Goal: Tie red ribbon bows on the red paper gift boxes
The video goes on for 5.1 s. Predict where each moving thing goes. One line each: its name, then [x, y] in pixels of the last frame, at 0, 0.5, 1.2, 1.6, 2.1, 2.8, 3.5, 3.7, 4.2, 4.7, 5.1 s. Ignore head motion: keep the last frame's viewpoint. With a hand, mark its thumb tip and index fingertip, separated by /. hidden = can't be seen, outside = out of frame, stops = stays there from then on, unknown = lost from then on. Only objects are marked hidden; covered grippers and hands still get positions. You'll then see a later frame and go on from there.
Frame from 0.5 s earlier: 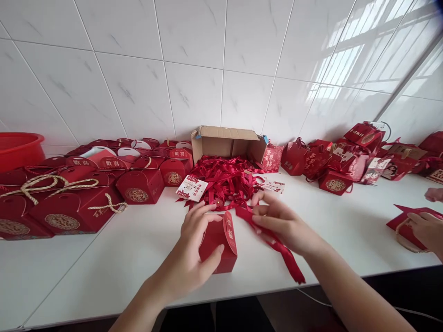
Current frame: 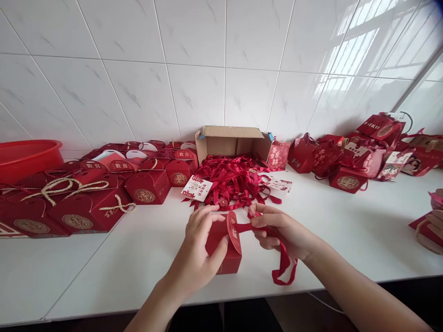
small red paper gift box: [225, 244] [225, 244] [217, 248] [218, 248] [216, 255] [220, 255] [222, 258] [222, 258] [225, 253] stops
red satin ribbon: [280, 254] [267, 254] [246, 229] [257, 236] [238, 248] [239, 249] [242, 243] [244, 244] [211, 232] [211, 232] [217, 231]
left hand: [222, 235]/[226, 225] [217, 230]/[225, 226] [202, 229]/[198, 199] [194, 239]/[188, 228] [191, 241]/[184, 229] [195, 250]/[188, 236] [199, 233]/[197, 247] [196, 233]/[195, 246] [151, 260]/[145, 265] [190, 258]/[198, 259] [175, 239]/[176, 227]
right hand: [252, 225]/[256, 218] [237, 223]/[241, 213] [239, 188]/[240, 193] [265, 180]/[265, 195] [204, 227]/[204, 237] [199, 234]/[202, 244] [204, 233]/[202, 243] [202, 231]/[203, 241] [263, 251]/[257, 262] [250, 240]/[241, 236] [275, 222]/[270, 221]

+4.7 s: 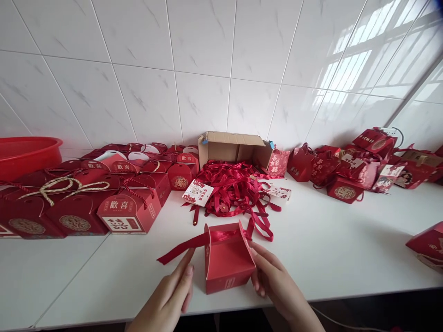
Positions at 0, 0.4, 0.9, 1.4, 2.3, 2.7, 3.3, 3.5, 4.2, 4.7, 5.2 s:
red satin ribbon: [218, 236] [221, 237] [222, 239] [221, 246] [222, 259] [221, 264] [225, 268] [224, 268] [233, 266] [245, 212] [237, 227]
left hand: [192, 264]/[199, 265] [179, 243]/[180, 232] [149, 229]/[150, 229] [156, 205]/[161, 210] [179, 180]/[181, 177] [188, 161]/[191, 157] [196, 176]/[200, 175] [193, 178]/[199, 179] [193, 165]/[200, 172] [247, 189]/[241, 205] [229, 199]/[231, 204]
right hand: [253, 247]/[242, 243] [277, 230]/[272, 228] [276, 220]/[278, 219] [268, 209]/[265, 210] [271, 186]/[270, 185] [273, 184]/[273, 185] [290, 165]/[283, 183] [294, 160]/[285, 177] [309, 153]/[295, 167] [248, 182]/[237, 191] [244, 196]/[225, 199]

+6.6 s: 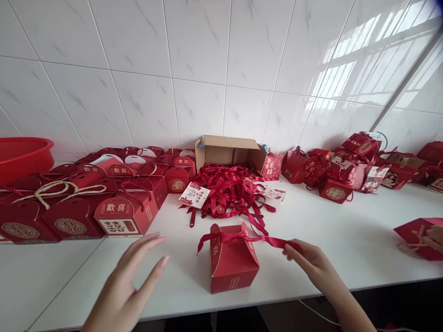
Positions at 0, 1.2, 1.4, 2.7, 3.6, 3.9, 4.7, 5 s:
red satin ribbon: [239, 237] [237, 241] [235, 240] [234, 247] [235, 247] [235, 247] [256, 235] [248, 232]
left hand: [163, 261]/[163, 240] [226, 245]/[217, 239] [208, 238]/[201, 251] [227, 243]/[216, 227] [214, 238]/[205, 262] [211, 228]/[209, 246] [241, 228]/[238, 231] [239, 229]/[232, 230]
right hand: [287, 245]/[282, 250] [252, 243]/[264, 264] [262, 240]/[275, 258] [250, 247]/[245, 227] [265, 243]/[276, 266] [262, 254]/[265, 270] [266, 242]/[263, 244] [247, 244]/[238, 228]

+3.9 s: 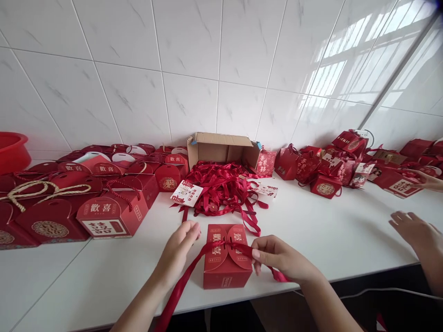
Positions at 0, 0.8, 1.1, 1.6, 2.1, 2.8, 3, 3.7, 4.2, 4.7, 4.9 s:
red satin ribbon: [226, 244] [246, 232] [239, 229] [229, 243] [220, 246] [236, 228] [229, 232] [226, 233] [228, 236] [231, 231] [232, 239]
left hand: [202, 226]/[200, 244] [232, 225]/[229, 228] [230, 226]/[223, 228] [211, 242]/[206, 254] [199, 246]/[181, 265] [238, 221]/[237, 220] [227, 238]/[228, 236] [219, 242]/[223, 243] [221, 237]/[226, 238] [224, 238]/[226, 233] [222, 240]/[224, 244]
right hand: [253, 251]/[257, 265] [257, 238]/[254, 241] [237, 241]/[230, 226] [233, 244]/[230, 250] [231, 238]/[228, 248] [229, 234]/[231, 255] [231, 234]/[235, 256] [232, 238]/[228, 237] [230, 239]/[227, 243] [229, 234]/[226, 249] [235, 241]/[227, 249]

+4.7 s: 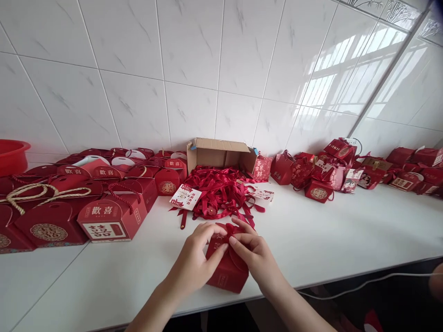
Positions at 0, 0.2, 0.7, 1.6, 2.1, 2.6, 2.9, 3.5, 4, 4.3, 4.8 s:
small red paper gift box: [228, 262] [226, 263] [228, 271] [230, 275] [230, 274] stops
red satin ribbon: [230, 232] [230, 239] [229, 258] [229, 268] [231, 269] [233, 266] [235, 264] [237, 258] stops
left hand: [223, 239]/[225, 234] [221, 241]/[223, 245] [224, 244]/[229, 252] [218, 242]/[225, 249] [218, 243]/[221, 249] [226, 260]/[220, 258] [232, 251]/[221, 253] [240, 248]/[227, 256] [236, 245]/[231, 247] [238, 249]/[230, 252] [238, 249]/[230, 255]
right hand: [228, 234]/[225, 249] [234, 241]/[226, 249] [246, 257]/[242, 251] [237, 260]/[219, 255] [238, 269]/[221, 267] [238, 275]/[222, 273] [241, 270]/[226, 275] [256, 239]/[258, 240] [254, 240]/[247, 227] [249, 242]/[251, 245] [252, 240]/[252, 247]

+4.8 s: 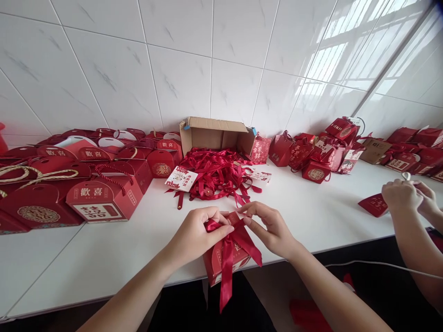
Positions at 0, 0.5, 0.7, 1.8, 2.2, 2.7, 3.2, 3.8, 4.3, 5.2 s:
small red paper gift box: [227, 249] [227, 249] [227, 249] [228, 252] [227, 250] [225, 249] [223, 251] [224, 251] [300, 198] [331, 179]
red satin ribbon: [230, 235] [226, 236] [228, 234] [228, 234] [228, 234] [226, 233] [221, 237] [221, 240] [305, 188] [333, 169]
left hand: [233, 227]/[224, 233] [231, 235]/[222, 236] [229, 236]/[225, 231] [229, 228]/[212, 234] [230, 230]/[216, 237] [230, 232]/[211, 234] [227, 232]/[214, 236] [207, 203]/[218, 210] [196, 234]/[193, 227] unknown
right hand: [246, 219]/[247, 225] [247, 215]/[242, 218] [251, 213]/[245, 218] [239, 220]/[242, 217] [244, 219]/[241, 214] [245, 219]/[241, 213] [241, 221]/[238, 218] [251, 306]/[248, 208] [286, 219]/[321, 208] [284, 227]/[290, 219]

